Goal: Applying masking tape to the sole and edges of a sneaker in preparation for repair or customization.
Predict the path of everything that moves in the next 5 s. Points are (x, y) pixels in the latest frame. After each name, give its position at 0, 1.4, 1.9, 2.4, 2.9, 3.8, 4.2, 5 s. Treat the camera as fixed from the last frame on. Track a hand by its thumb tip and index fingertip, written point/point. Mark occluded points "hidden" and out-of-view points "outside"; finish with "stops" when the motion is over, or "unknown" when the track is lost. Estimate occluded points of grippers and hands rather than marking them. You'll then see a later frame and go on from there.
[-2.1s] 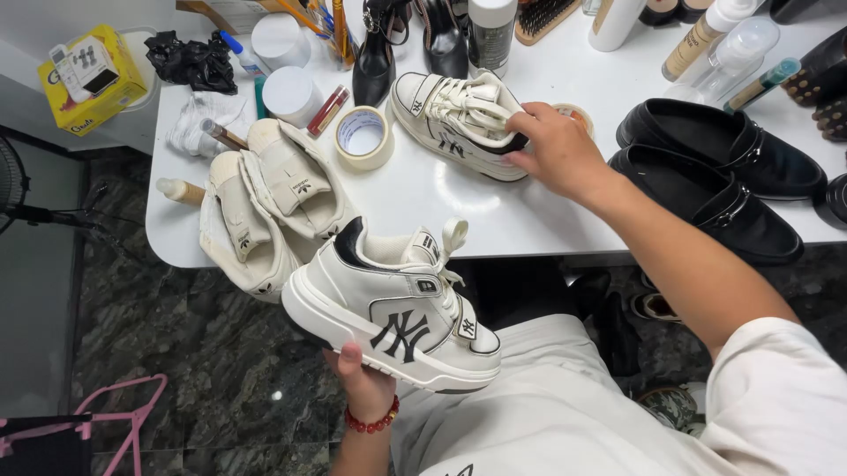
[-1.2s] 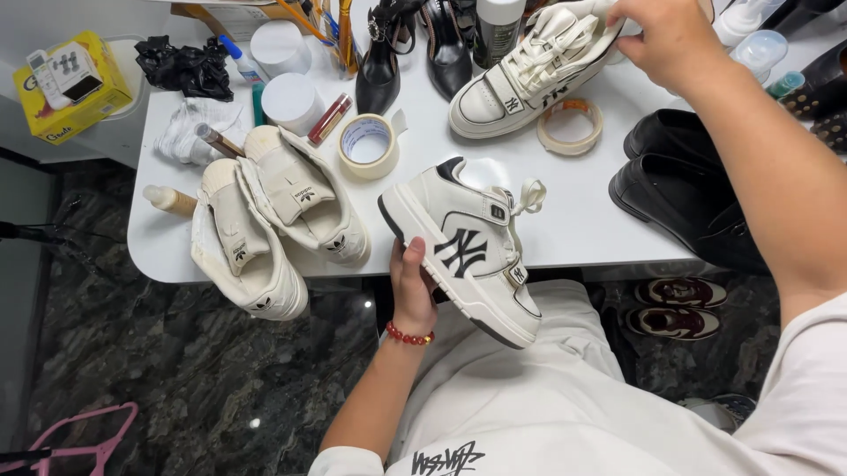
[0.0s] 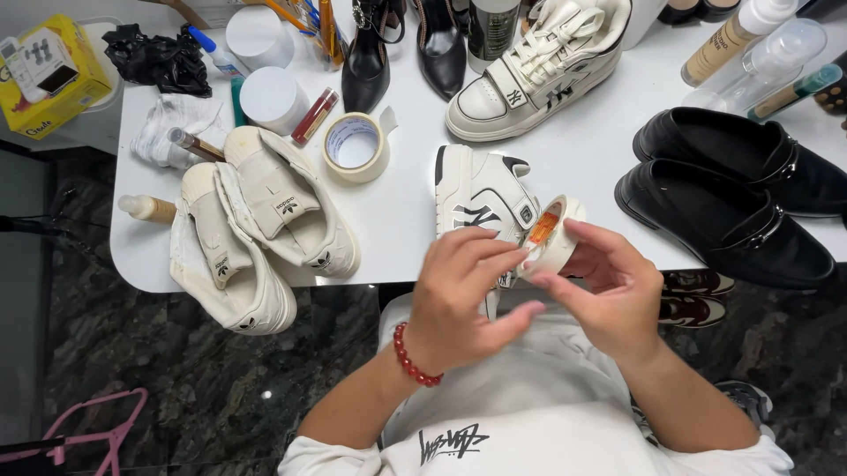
narrow masking tape roll with orange core: (551, 238) (455, 243) (423, 326) (438, 379) (433, 380) (484, 429) (470, 417) (545, 431)
left hand: (532, 303)/(523, 252) (474, 279)/(488, 243) (428, 376)/(403, 364) (418, 435)/(401, 404) (414, 417)/(422, 397) (480, 395)/(499, 371) (457, 394)/(466, 381) (529, 399)/(549, 383)
right hand: (547, 277)/(567, 225) (510, 255)/(511, 242) (536, 275)/(534, 276) (557, 343)/(561, 342) (589, 372)/(541, 360) (537, 463)/(521, 441) (553, 404)/(553, 382) (628, 464)/(611, 434)

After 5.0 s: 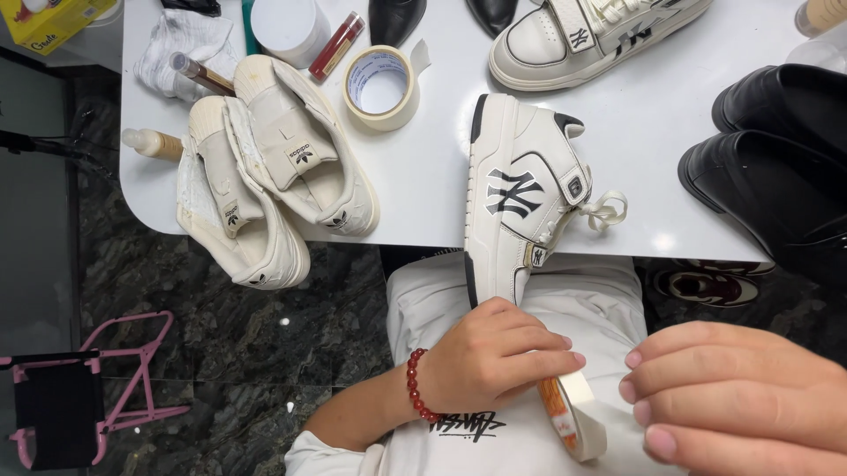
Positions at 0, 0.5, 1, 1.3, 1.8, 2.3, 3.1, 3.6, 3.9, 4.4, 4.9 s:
white NY high-top sneaker: (523, 196) (523, 196) (523, 196) (523, 196) (518, 191) (455, 197) (509, 115) (484, 128) (491, 134) (507, 129) (501, 114)
narrow masking tape roll with orange core: (570, 413) (530, 391) (507, 389) (545, 361) (597, 358) (602, 335) (494, 262) (496, 258) (499, 246) (513, 235) (514, 230)
left hand: (551, 373)/(577, 361) (519, 352)/(530, 337) (503, 385)/(524, 341) (486, 302)/(443, 239) (481, 274)/(459, 202) (466, 202)/(371, 73) (468, 192)/(516, 158) (500, 209)/(501, 193) (493, 201)/(485, 192) (506, 181)/(494, 175) (476, 133)/(476, 135)
right hand: (667, 465)/(656, 436) (685, 358)/(696, 348) (597, 329)/(587, 313) outside/(646, 459) (688, 435)/(700, 413) (696, 404)/(720, 402) (519, 245)/(511, 224) (494, 203)/(523, 129) (508, 192)/(489, 41) (525, 173)/(514, 41) (499, 242)/(541, 200)

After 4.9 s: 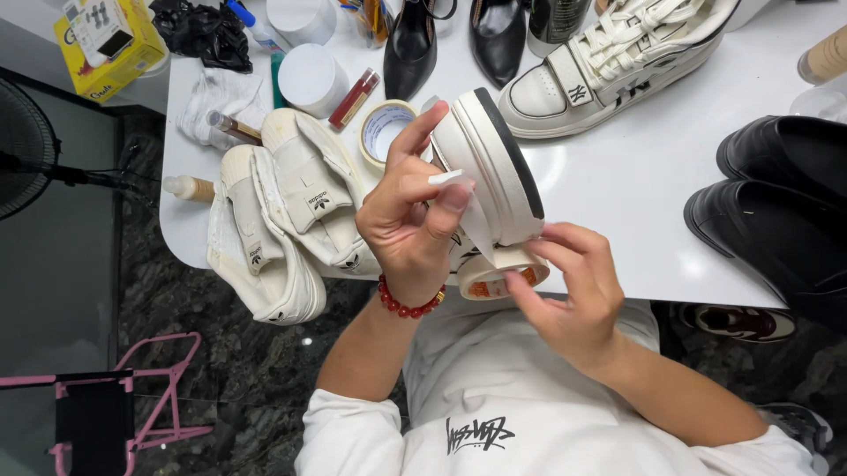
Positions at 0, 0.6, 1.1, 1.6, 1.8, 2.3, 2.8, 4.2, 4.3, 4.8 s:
white NY high-top sneaker: (487, 172) (496, 176) (509, 218) (510, 220) (512, 218) (507, 227) (507, 228) (495, 218) (494, 219) (488, 222)
narrow masking tape roll with orange core: (503, 275) (549, 337) (560, 342) (535, 328) (530, 349) (559, 357) (562, 347) (556, 343) (555, 344) (549, 346)
left hand: (463, 189)/(464, 190) (462, 189)/(456, 187) (498, 237)/(486, 222) (492, 254)/(492, 244) (487, 253)/(485, 249) (478, 250)/(476, 246) (470, 245)/(471, 245) (474, 242)/(466, 245) (472, 243)/(463, 249) (472, 247)/(460, 243)
right hand: (495, 281)/(532, 245) (539, 326)/(526, 257) (538, 320)/(536, 325) (542, 368)/(539, 362) (553, 360)/(547, 351) (551, 331)/(548, 328) (565, 318)/(554, 331) (571, 315)/(549, 327) stops

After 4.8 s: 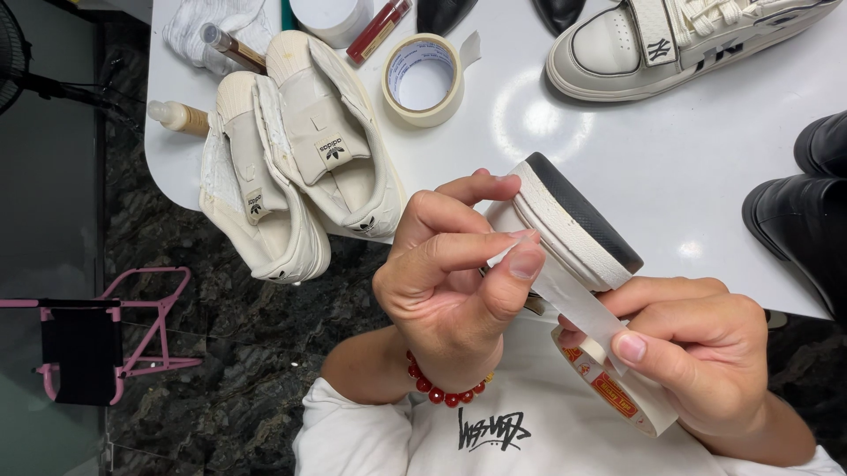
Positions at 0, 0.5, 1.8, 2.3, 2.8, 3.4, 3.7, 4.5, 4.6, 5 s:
white NY high-top sneaker: (564, 227) (552, 200) (542, 199) (542, 203) (548, 206) (545, 201) (546, 198) (536, 214) (535, 216) (527, 218)
narrow masking tape roll with orange core: (614, 378) (612, 364) (598, 330) (582, 333) (573, 332) (562, 331) (557, 330) (549, 325) (547, 326) (534, 327)
left hand: (536, 254)/(523, 249) (535, 259)/(527, 252) (521, 246)/(515, 233) (521, 247)/(510, 238) (530, 251)/(517, 241) (528, 245)/(514, 241) (529, 235)/(511, 231) (513, 256)/(492, 264) (511, 259)/(491, 268) (499, 257)/(480, 269)
right hand: (628, 341)/(596, 349) (621, 342)/(616, 365) (600, 309)/(590, 303) (597, 315)/(585, 311) (593, 313)/(583, 308) (585, 311)/(575, 304) (581, 311)/(570, 305) (576, 314)/(564, 310) (573, 315)/(563, 314) (568, 313)/(562, 311)

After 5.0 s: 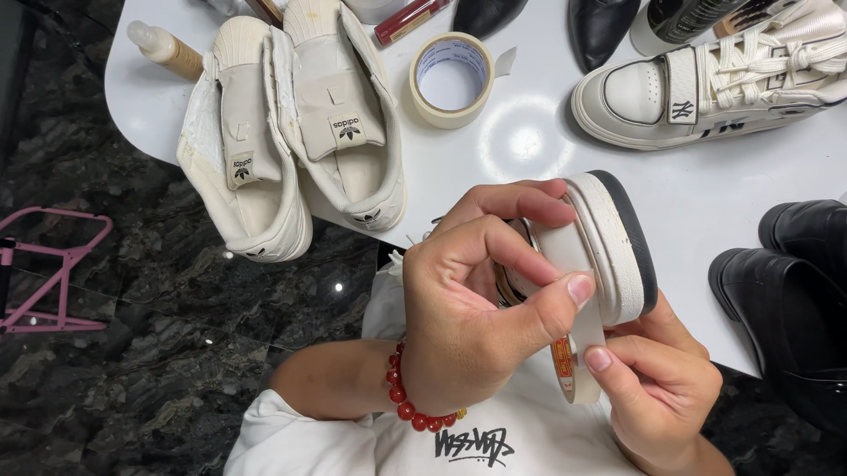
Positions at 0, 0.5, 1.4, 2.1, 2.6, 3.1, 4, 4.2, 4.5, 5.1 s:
white NY high-top sneaker: (586, 246) (572, 238) (589, 211) (603, 221) (607, 198) (607, 154) (613, 132) (608, 130) (610, 121) (597, 132)
narrow masking tape roll with orange core: (574, 362) (560, 367) (563, 353) (595, 356) (609, 348) (620, 310) (652, 282) (651, 283) (651, 283) (653, 297)
left hand: (579, 288)/(551, 296) (561, 260)/(529, 273) (567, 241)/(559, 236) (582, 233)/(581, 200) (590, 210)/(588, 174) (613, 150)/(586, 123) (623, 129)/(608, 79) (621, 132)/(599, 80) (617, 132)/(591, 73) (606, 167)/(595, 59)
right hand: (592, 348)/(584, 344) (580, 351)/(574, 345) (593, 329)/(580, 329) (607, 335)/(594, 328) (613, 315)/(600, 320) (619, 279)/(600, 275) (614, 263)/(598, 263) (611, 266)/(591, 263) (610, 255)/(594, 262) (604, 259)/(592, 268)

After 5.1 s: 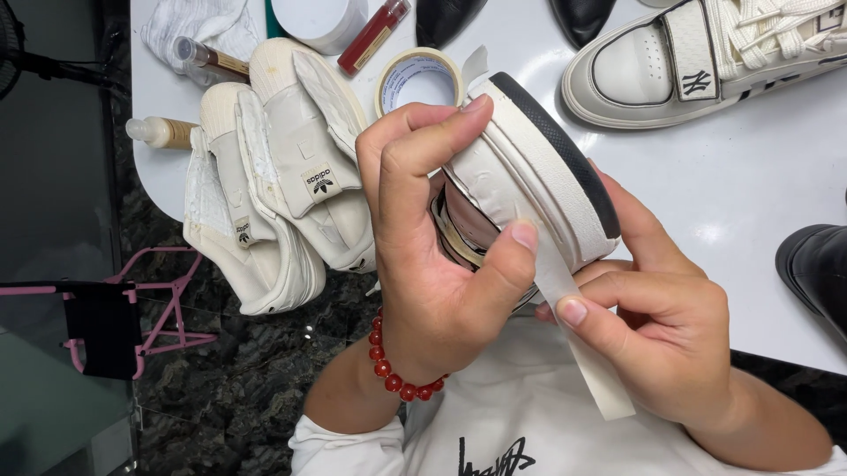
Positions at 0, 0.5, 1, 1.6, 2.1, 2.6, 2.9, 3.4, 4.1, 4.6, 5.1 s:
white NY high-top sneaker: (523, 178) (520, 175) (510, 170) (502, 169) (500, 167) (495, 169) (490, 167) (491, 161) (504, 157) (490, 161) (492, 160)
narrow masking tape roll with orange core: (600, 370) (595, 371) (588, 364) (583, 360) (589, 355) (581, 355) (591, 354) (600, 338) (599, 339) (571, 345) (590, 345)
left hand: (520, 234)/(469, 130) (516, 220)/(463, 126) (516, 226)/(451, 116) (515, 219)/(435, 119) (500, 219)/(428, 121) (513, 229)/(419, 116) (516, 226)/(417, 108) (514, 207)/(411, 104) (520, 212)/(429, 98) (519, 208)/(413, 101) (515, 226)/(407, 113)
right hand: (570, 303)/(559, 313) (564, 299)/(554, 299) (560, 291)/(553, 286) (552, 282)/(546, 278) (547, 280)/(542, 279) (544, 278)/(540, 278) (544, 274)/(535, 274) (549, 263)/(543, 261) (553, 265)/(550, 266) (542, 267)/(542, 267) (546, 268)/(549, 265)

